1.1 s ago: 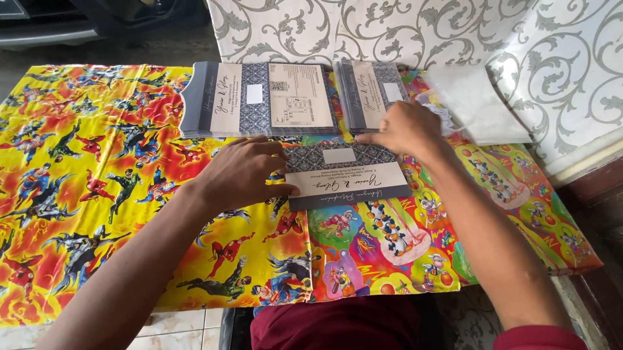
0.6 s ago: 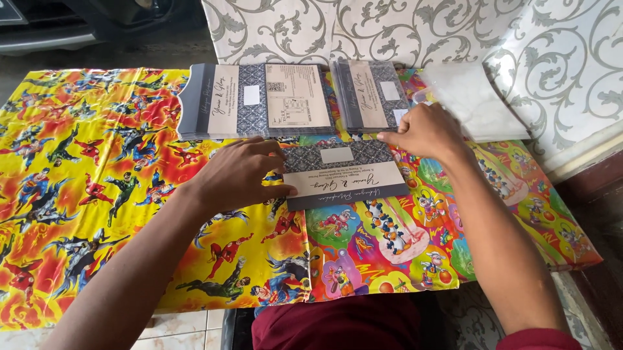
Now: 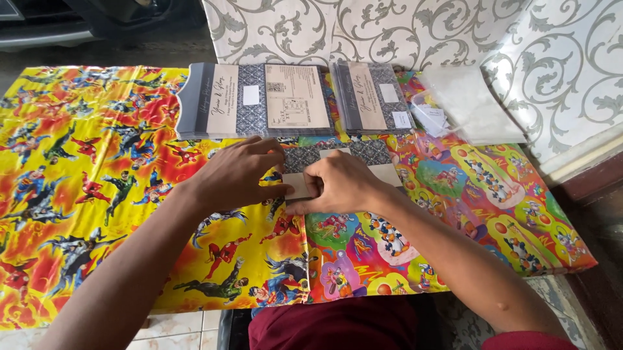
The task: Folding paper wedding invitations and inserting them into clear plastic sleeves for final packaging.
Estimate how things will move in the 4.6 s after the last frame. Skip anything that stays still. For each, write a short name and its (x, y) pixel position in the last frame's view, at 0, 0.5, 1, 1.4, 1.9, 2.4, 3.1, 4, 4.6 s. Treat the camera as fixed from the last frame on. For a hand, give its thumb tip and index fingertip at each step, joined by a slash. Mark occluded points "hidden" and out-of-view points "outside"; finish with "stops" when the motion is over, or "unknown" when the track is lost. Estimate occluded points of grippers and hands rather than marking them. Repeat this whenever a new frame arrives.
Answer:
folded navy and cream wedding invitation: (342, 174) (341, 175) (338, 177) (317, 181) (289, 144) (283, 152) stops
clear plastic sleeve: hidden hidden hidden hidden hidden (464, 100) (392, 97) (308, 147) (314, 143)
left hand: (292, 192)/(283, 172) (293, 193)/(285, 172) (294, 200)/(282, 176) (292, 186)/(282, 171) (264, 142)/(270, 116) (260, 145)/(258, 130) (268, 143)/(259, 108) (278, 170)/(294, 112) (283, 162)/(282, 160)
right hand: (286, 214)/(319, 199) (397, 201)/(405, 186) (397, 197)/(406, 183) (376, 169)/(380, 164) (407, 93)/(410, 85) (467, 125)/(484, 121) (407, 90)/(405, 87) (334, 144)/(325, 150) (354, 124)/(347, 126)

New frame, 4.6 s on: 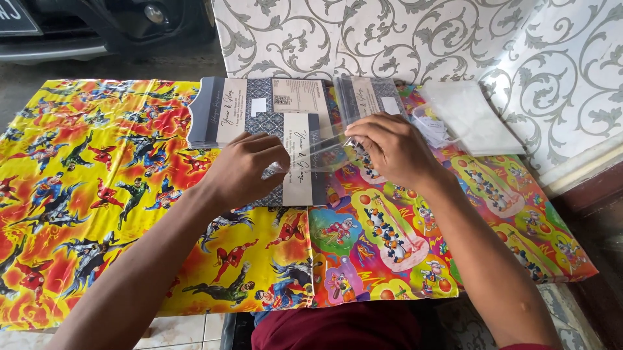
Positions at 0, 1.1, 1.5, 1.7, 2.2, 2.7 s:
clear plastic sleeve: (317, 153) (324, 162) (328, 167) (328, 169) (322, 164) (314, 165)
left hand: (288, 170)/(287, 168) (289, 177)/(295, 184) (296, 180)/(297, 189) (300, 184)/(297, 190) (296, 188)/(293, 192) (303, 191)/(296, 193)
right hand: (356, 135)/(349, 137) (359, 135)/(351, 138) (360, 134)/(352, 138) (363, 132)/(356, 136) (359, 145)/(352, 149) (347, 154)/(334, 146)

